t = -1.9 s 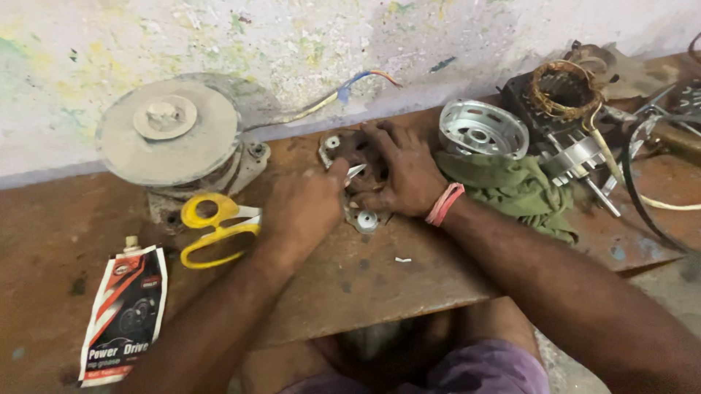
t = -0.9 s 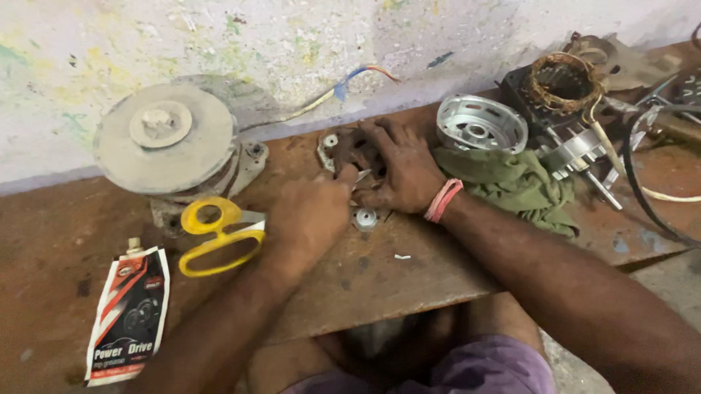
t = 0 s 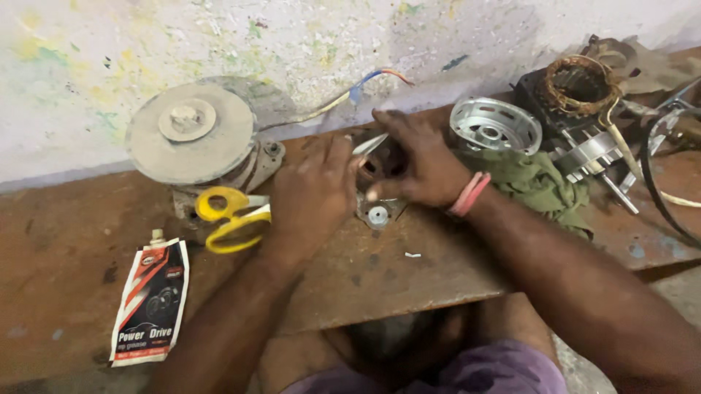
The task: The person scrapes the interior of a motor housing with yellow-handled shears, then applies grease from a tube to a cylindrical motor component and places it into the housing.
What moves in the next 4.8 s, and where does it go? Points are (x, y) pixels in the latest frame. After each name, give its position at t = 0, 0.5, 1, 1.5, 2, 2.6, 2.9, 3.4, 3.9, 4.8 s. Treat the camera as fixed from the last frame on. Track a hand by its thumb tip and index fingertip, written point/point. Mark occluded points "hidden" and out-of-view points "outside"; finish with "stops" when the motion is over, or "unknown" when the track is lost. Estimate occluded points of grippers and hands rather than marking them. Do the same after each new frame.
yellow-handled shears: (269, 201) (423, 95) (500, 76) (506, 110) (466, 129) (456, 136) (452, 136) (422, 164) (474, 134) (429, 168)
left hand: (354, 160)/(346, 150) (432, 160)/(446, 144) (385, 167)/(384, 134) (381, 175)/(343, 104) (394, 199)/(351, 114) (391, 198)/(349, 116) (391, 199)/(348, 118) (391, 201)/(349, 118) (395, 198)/(348, 113) (385, 193)/(340, 107)
right hand: (375, 192)/(381, 114) (435, 119)/(398, 118) (432, 112)/(428, 110) (410, 125)/(412, 126) (392, 136)/(398, 135) (380, 141)/(384, 141) (381, 141)/(385, 139) (382, 142)/(391, 143) (385, 129)/(387, 128) (382, 147)/(376, 136)

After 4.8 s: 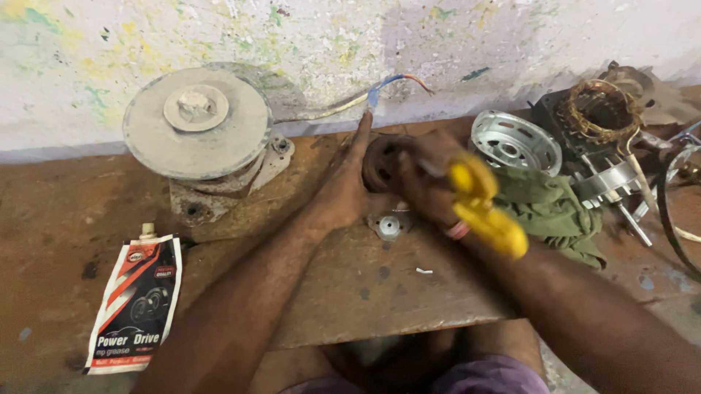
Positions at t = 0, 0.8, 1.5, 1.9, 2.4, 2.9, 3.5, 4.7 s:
yellow-handled shears: (451, 184) (430, 206) (445, 188) (462, 184) (472, 170) (457, 179) (461, 170) (468, 175)
left hand: (399, 203)/(361, 109) (397, 184)/(363, 109) (396, 202)/(359, 114) (399, 205)/(363, 111) (401, 206)/(364, 111) (398, 204)/(362, 111) (401, 205)/(364, 109) (402, 208)/(368, 108)
right hand: (403, 156)/(398, 144) (393, 171)/(386, 154) (397, 172)/(392, 161) (400, 164)/(392, 151) (401, 162)/(398, 154) (401, 158)/(394, 147) (399, 155)/(398, 150) (407, 147)/(406, 134)

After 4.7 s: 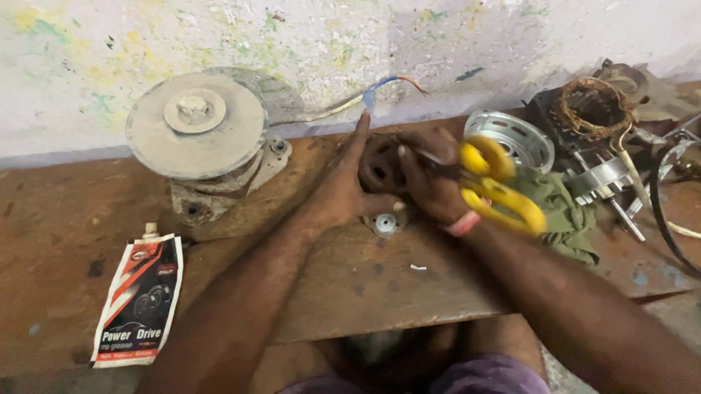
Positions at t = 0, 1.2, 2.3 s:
left hand: (397, 207)/(360, 110) (382, 213)/(341, 111) (384, 208)/(346, 112)

